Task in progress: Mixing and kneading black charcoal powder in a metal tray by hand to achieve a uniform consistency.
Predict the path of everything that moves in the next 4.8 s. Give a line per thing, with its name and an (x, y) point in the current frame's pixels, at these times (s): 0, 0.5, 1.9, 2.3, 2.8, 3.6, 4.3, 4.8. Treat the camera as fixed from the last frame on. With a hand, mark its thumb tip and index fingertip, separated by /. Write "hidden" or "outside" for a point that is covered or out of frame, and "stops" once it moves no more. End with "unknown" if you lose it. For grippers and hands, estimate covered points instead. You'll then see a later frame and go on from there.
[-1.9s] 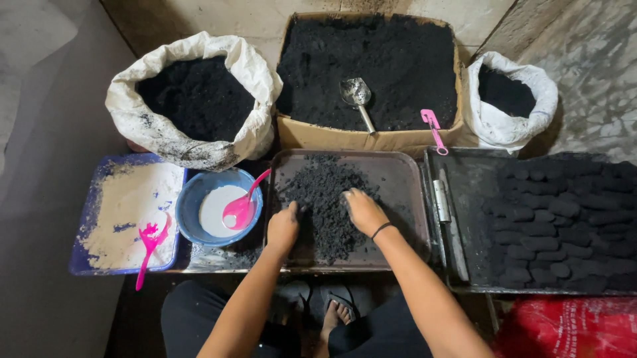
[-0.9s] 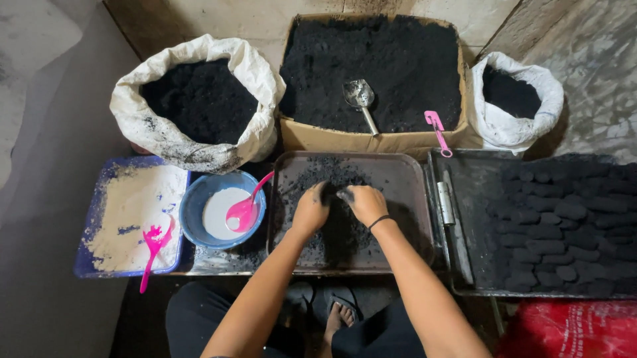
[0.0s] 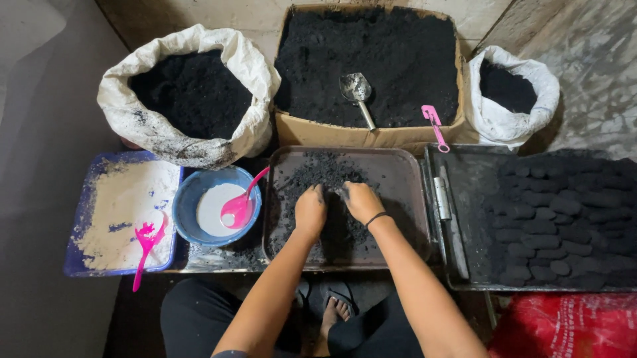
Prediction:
left hand: (318, 194)/(319, 189) (324, 220)/(294, 188) (321, 228)/(311, 182) (310, 218)/(306, 196) (304, 255)/(292, 199) (313, 234)/(309, 187) (317, 226)/(313, 192) (321, 233)/(298, 176)
right hand: (348, 196)/(346, 186) (347, 191)/(346, 183) (338, 208)/(327, 197) (336, 196)/(331, 187) (360, 254)/(369, 200) (342, 238)/(352, 189) (344, 224)/(347, 195) (354, 214)/(374, 179)

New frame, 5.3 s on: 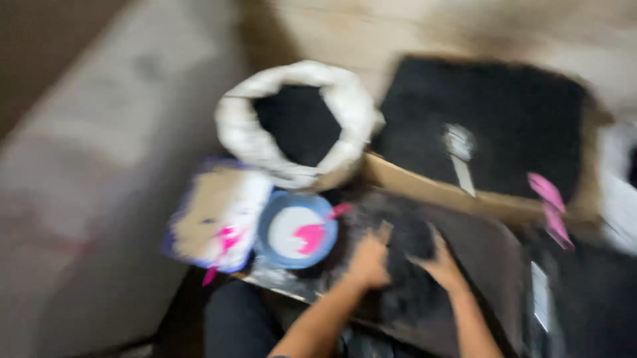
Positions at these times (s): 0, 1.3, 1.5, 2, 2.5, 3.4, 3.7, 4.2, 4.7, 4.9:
damp black charcoal mixture: (406, 254) (377, 242) stops
left hand: (395, 273)/(388, 227) (358, 291)/(361, 219) (369, 283)/(364, 219) (368, 256)/(362, 219) (363, 252)/(367, 226) (359, 297)/(357, 227) (369, 283)/(357, 228) (358, 264)/(357, 236) (356, 247)/(362, 224) (365, 253)/(359, 217)
right hand: (405, 256)/(427, 225) (378, 275)/(398, 214) (368, 269)/(391, 212) (371, 252)/(381, 215) (382, 246)/(377, 225) (379, 292)/(404, 236) (375, 276)/(395, 231) (385, 272)/(395, 238) (391, 251)/(399, 231) (388, 252)/(395, 224)

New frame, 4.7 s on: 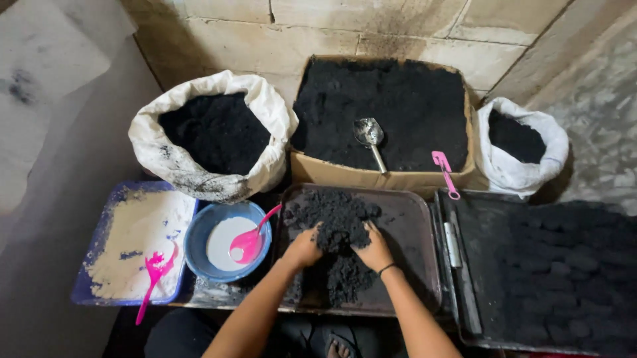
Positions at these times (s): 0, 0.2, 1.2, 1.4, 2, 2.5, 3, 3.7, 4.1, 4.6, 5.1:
left hand: (323, 245)/(327, 222) (331, 248)/(324, 216) (327, 280)/(332, 218) (335, 279)/(332, 216) (340, 261)/(328, 219) (329, 263)/(330, 228) (329, 223)/(303, 200) (326, 212)/(320, 193) (325, 200)/(312, 187) (321, 211)/(312, 202) (326, 210)/(313, 192)
right hand: (355, 246)/(361, 226) (352, 245)/(357, 219) (332, 271)/(341, 219) (333, 266)/(343, 215) (333, 257)/(344, 216) (342, 260)/(345, 229) (372, 223)/(387, 211) (351, 202)/(352, 196) (349, 197)/(351, 194) (342, 197)/(341, 196) (329, 208)/(329, 199)

